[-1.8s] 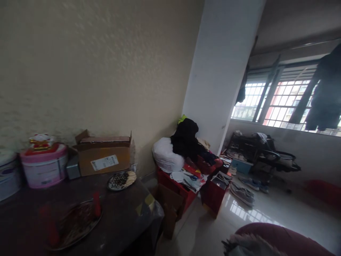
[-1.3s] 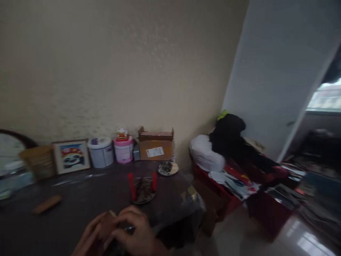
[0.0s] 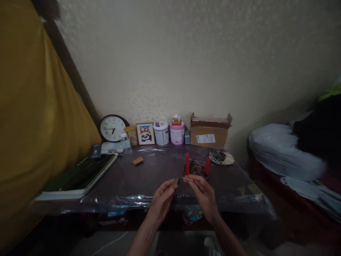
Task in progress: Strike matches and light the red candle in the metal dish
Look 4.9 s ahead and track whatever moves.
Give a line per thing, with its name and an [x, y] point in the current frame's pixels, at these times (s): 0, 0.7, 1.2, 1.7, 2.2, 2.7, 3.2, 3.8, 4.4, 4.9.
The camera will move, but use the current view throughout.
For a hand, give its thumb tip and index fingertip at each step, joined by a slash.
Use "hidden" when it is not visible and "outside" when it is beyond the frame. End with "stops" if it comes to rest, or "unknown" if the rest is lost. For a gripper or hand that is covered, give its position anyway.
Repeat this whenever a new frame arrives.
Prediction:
small brown matchbox: [176, 183] [176, 183] [175, 182] [173, 181] [171, 181] [168, 181] [155, 176] stops
wooden matchstick: [186, 178] [182, 181] [182, 180] [182, 178] [183, 177] [183, 173] [195, 170] stops
left hand: [173, 188]/[175, 181] [173, 188]/[174, 182] [174, 190]/[174, 181] [170, 186]/[171, 182] [168, 185]/[169, 182] [163, 185]/[165, 181] [152, 178]/[154, 175] stops
right hand: [190, 181]/[188, 179] [186, 186]/[182, 183] [185, 186]/[181, 184] [184, 184]/[180, 182] [186, 184]/[181, 181] [191, 175]/[188, 174] [201, 172]/[199, 171] stops

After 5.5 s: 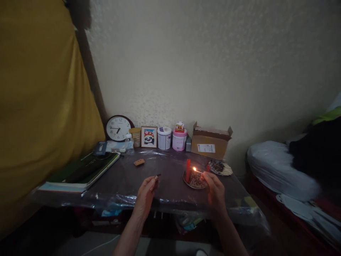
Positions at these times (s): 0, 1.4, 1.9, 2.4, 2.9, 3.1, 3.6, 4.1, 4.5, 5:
wooden matchstick: [199, 171] [196, 171] [197, 158] [195, 157] [194, 159] stops
right hand: [205, 175]/[204, 175] [201, 174]/[202, 173] [202, 160]/[202, 160] [200, 158]/[200, 158] [198, 160]/[198, 161] stops

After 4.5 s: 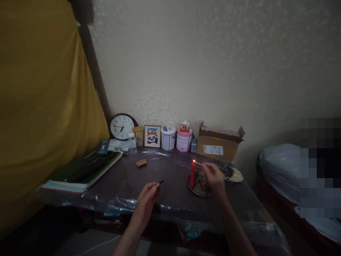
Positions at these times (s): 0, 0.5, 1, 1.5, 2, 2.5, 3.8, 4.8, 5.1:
small brown matchbox: [160, 183] [160, 183] [159, 183] [160, 183] [160, 183] [160, 183] [160, 183] [155, 182] [152, 183]
wooden matchstick: [198, 163] [198, 163] [198, 164] [197, 163] [198, 164] [198, 164] [198, 164] [183, 182] [181, 188]
left hand: [155, 187]/[158, 186] [155, 187]/[158, 186] [155, 186]/[158, 185] [155, 186]/[158, 186] [155, 187]/[158, 186] [155, 186]/[158, 186] [155, 186]/[158, 185] [151, 184]/[154, 182] [148, 184]/[151, 182]
right hand: [203, 165]/[202, 166] [203, 165]/[202, 165] [203, 165]/[202, 166] [203, 165]/[202, 166] [203, 165]/[202, 166] [203, 165]/[202, 166] [202, 165]/[202, 166] [195, 177]/[195, 181] [191, 184]/[192, 188]

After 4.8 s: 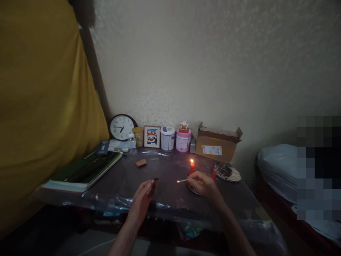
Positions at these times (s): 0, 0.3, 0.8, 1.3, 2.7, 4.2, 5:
small brown matchbox: [155, 181] [152, 182] [152, 181] [156, 181] [162, 180] [175, 203] [175, 203]
wooden matchstick: [182, 181] [180, 187] [181, 201] [234, 191] hidden hidden hidden
left hand: [151, 183]/[154, 181] [148, 183]/[151, 181] [149, 183]/[150, 182] [152, 183]/[155, 182] [158, 182]/[159, 180] [177, 207]/[176, 201] [176, 208]/[175, 200]
right hand: [193, 176]/[193, 180] [189, 183]/[190, 186] [187, 200]/[188, 202] [239, 192]/[237, 193] [241, 166]/[239, 166] [179, 207]/[178, 202] [179, 209]/[178, 199]

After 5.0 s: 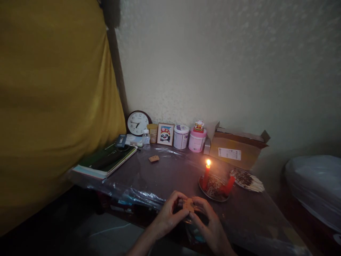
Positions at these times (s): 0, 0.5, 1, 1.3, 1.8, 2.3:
right hand: [192, 212]/[191, 202] [193, 211]/[192, 205] [193, 211]/[192, 207] [192, 212]/[191, 205] [193, 214]/[192, 206] [194, 218]/[193, 209]

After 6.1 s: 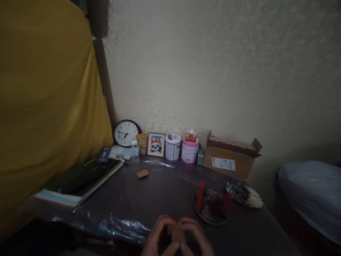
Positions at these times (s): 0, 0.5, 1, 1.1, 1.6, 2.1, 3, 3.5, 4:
small brown matchbox: [178, 233] [176, 226] [170, 227] [170, 227] [172, 229] [174, 229] [175, 230] [176, 229] [175, 238]
left hand: [177, 243]/[177, 228] [170, 231]/[171, 218] [164, 223]/[168, 219] [164, 224]/[168, 219] [166, 226]/[170, 218] [168, 226]/[173, 217] [170, 227]/[175, 216] [172, 228]/[177, 215] [169, 232]/[179, 227]

